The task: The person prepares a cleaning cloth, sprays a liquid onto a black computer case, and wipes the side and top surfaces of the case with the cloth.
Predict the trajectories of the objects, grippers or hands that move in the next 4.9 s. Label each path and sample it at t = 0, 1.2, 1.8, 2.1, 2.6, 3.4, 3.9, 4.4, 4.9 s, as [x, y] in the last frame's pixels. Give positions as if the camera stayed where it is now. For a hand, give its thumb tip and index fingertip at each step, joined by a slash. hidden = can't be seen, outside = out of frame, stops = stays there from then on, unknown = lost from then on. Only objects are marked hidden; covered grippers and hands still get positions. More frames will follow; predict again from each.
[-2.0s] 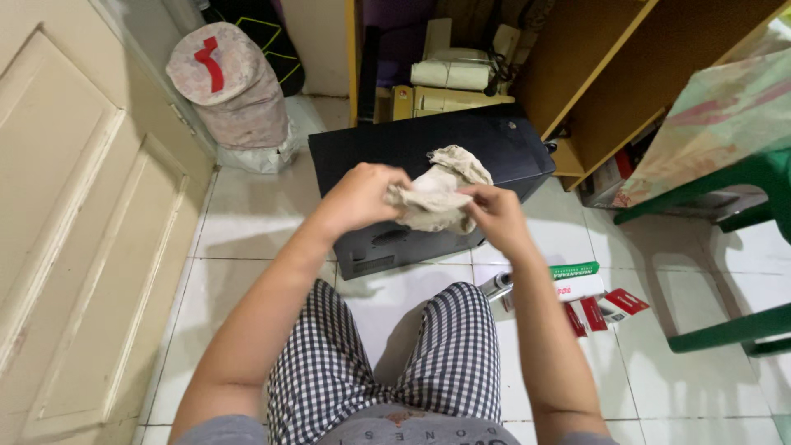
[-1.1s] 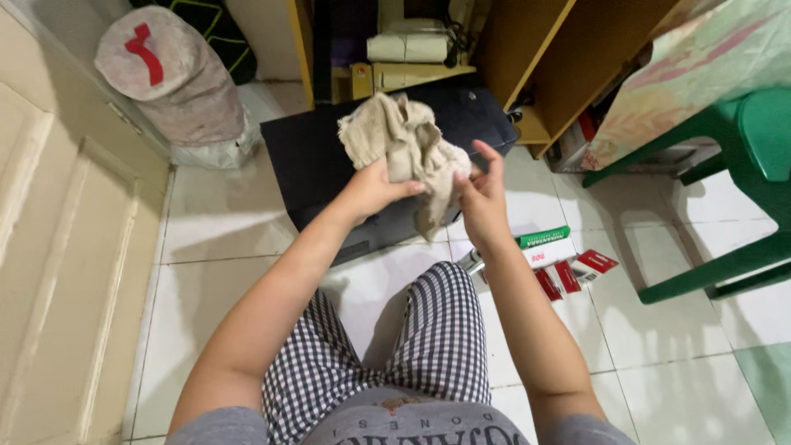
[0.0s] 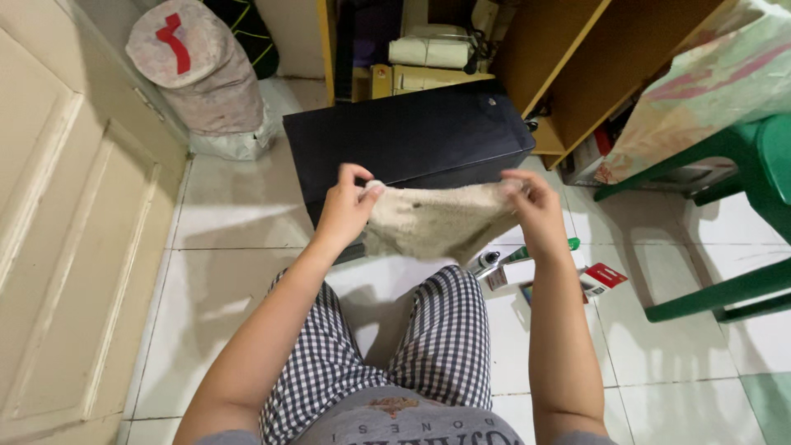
beige cleaning cloth: [439, 220] [407, 206] [408, 165] [391, 149] [386, 155] [370, 143] [506, 117] [335, 138] [474, 89]
left hand: [379, 188]/[371, 179] [393, 170]/[417, 174] [383, 145]/[374, 138] [347, 119]/[360, 109] [352, 143]/[340, 106] [306, 159]/[288, 118] [313, 161]/[283, 127] [308, 162]/[277, 128] [322, 153]/[316, 122]
right hand: [503, 197]/[510, 169] [420, 201]/[427, 171] [452, 127]/[450, 116] [432, 126]/[416, 109] [411, 140]/[418, 88] [331, 165]/[320, 127] [481, 108]/[498, 93] [332, 148]/[328, 124] [461, 86]/[481, 73]

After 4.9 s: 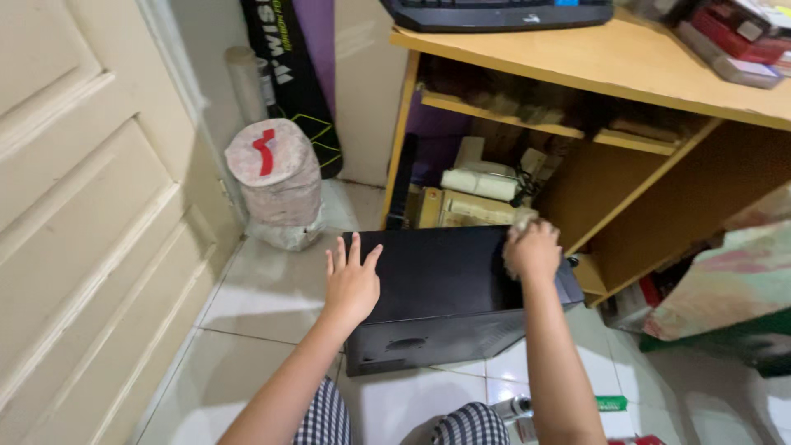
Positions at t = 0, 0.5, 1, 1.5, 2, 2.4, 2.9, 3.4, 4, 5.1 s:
beige cleaning cloth: [524, 235] [515, 246] [553, 289] [545, 255] [488, 293] [477, 286] [475, 288] [379, 281] [387, 270] [345, 278]
left hand: [373, 273]/[374, 244] [444, 280]/[432, 241] [445, 281]/[425, 238] [445, 280]/[425, 239] [421, 273]/[408, 237] [352, 280]/[331, 250] [345, 280]/[333, 250] [344, 280]/[332, 251] [346, 276]/[334, 250] [342, 272]/[333, 258]
right hand: [512, 231]/[532, 222] [506, 245]/[510, 221] [547, 287]/[555, 270] [529, 250]/[553, 234] [485, 313]/[493, 284] [439, 271]/[465, 252] [482, 264]/[489, 252] [367, 248]/[371, 225] [388, 241]/[388, 218] [335, 238]/[334, 228]

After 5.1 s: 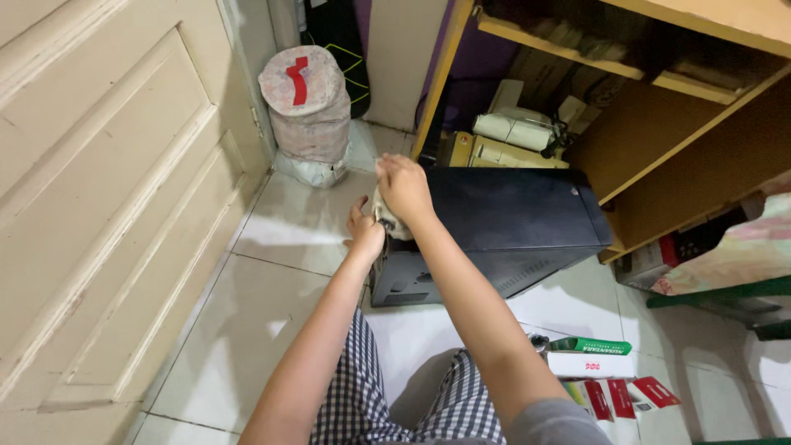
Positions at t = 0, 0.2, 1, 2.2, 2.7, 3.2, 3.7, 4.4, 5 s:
beige cleaning cloth: [389, 213] [402, 246] [405, 242] [553, 222] [492, 247] [500, 274] [511, 315] [411, 324] [409, 301]
small spray bottle with black nozzle: [538, 342] [538, 342] [538, 342] [538, 342] [538, 342] [538, 342] [538, 342] [529, 325] [529, 338]
left hand: [380, 209]/[371, 195] [385, 219]/[382, 191] [377, 217]/[371, 192] [463, 237]/[456, 200] [460, 232]/[456, 198] [455, 234]/[459, 201] [506, 331]/[510, 296] [407, 337]/[380, 286] [408, 316]/[385, 268]
right hand: [382, 172]/[380, 162] [391, 226]/[394, 208] [390, 218]/[380, 194] [558, 188]/[556, 176] [482, 259]/[497, 239] [502, 272]/[533, 268] [523, 318]/[520, 309] [532, 306]/[569, 298] [529, 315]/[559, 309]

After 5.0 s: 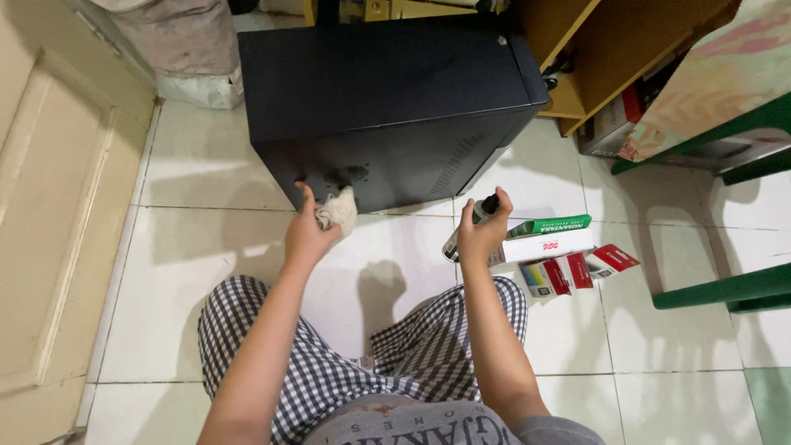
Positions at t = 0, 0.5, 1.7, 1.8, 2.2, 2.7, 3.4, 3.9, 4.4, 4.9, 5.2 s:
beige cleaning cloth: [337, 213] [322, 272] [366, 275] [371, 273] [346, 274] [308, 267] [310, 274] [364, 265] [373, 240] [380, 236] [441, 213]
small spray bottle with black nozzle: [471, 226] [436, 232] [448, 252] [455, 250] [428, 256] [384, 230] [397, 244] [471, 227] [450, 241] [448, 256] [442, 259]
left hand: [339, 229]/[300, 181] [320, 287]/[293, 241] [364, 289]/[355, 256] [369, 290]/[362, 257] [346, 289]/[336, 262] [312, 278]/[294, 256] [312, 286]/[295, 265] [363, 281]/[353, 252] [376, 256]/[360, 228] [371, 247]/[365, 223] [433, 241]/[428, 193]
right hand: [470, 202]/[500, 188] [433, 213]/[463, 195] [449, 225]/[474, 213] [460, 221]/[484, 212] [425, 229]/[446, 217] [365, 212]/[382, 196] [380, 234]/[389, 214] [473, 205]/[501, 194] [442, 242]/[464, 218] [441, 251]/[462, 229] [460, 206]/[456, 192]

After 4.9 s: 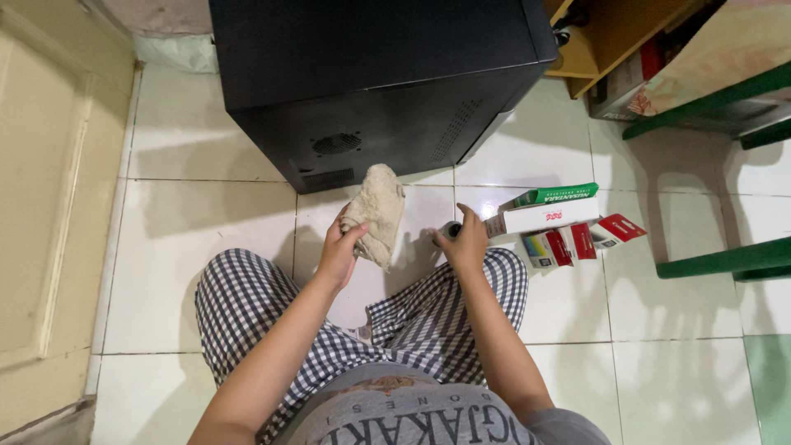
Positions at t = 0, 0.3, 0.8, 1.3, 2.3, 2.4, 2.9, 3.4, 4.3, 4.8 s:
beige cleaning cloth: [376, 214] [439, 190] [483, 84] [476, 91] [450, 94] [408, 123] [430, 106] [400, 93] [379, 153] [335, 154]
small spray bottle with black nozzle: [449, 232] [443, 232] [433, 230] [422, 229] stops
left hand: [366, 226]/[360, 200] [431, 219]/[425, 169] [351, 102]/[350, 63] [350, 98]/[351, 72] [350, 106]/[354, 76] [349, 106]/[353, 76] [239, 127]/[225, 103] [240, 137]/[226, 119] [242, 136]/[231, 125] [234, 140]/[230, 120]
right hand: [440, 229]/[463, 205] [460, 181]/[456, 167] [466, 85]/[502, 85] [464, 100]/[490, 97] [439, 103]/[462, 95] [398, 127]/[408, 121] [415, 117]/[419, 107] [395, 101]/[398, 93] [370, 160]/[358, 160] [327, 169]/[296, 159]

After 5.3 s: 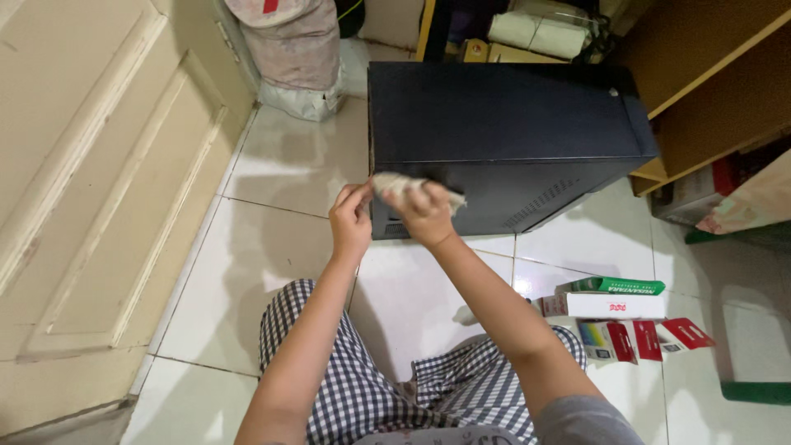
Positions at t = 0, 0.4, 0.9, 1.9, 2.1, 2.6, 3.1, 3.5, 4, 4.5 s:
beige cleaning cloth: [414, 193] [429, 183] [411, 219] [416, 225] [406, 215] [414, 239] [435, 238] [429, 225] [427, 227] [426, 216]
left hand: [357, 207]/[372, 179] [356, 208]/[373, 184] [355, 212]/[372, 185] [358, 220]/[369, 198] [361, 222]/[369, 204] [355, 227]/[370, 208] [356, 228]/[373, 203] [360, 232]/[374, 202] [362, 237]/[372, 208] [375, 239]/[373, 207]
right hand: [401, 202]/[385, 194] [433, 194]/[421, 189] [416, 225]/[398, 217] [411, 238]/[392, 230] [409, 226]/[393, 218] [401, 249]/[387, 237] [433, 255]/[425, 246] [438, 230]/[416, 222] [435, 236]/[413, 230] [419, 223]/[414, 223]

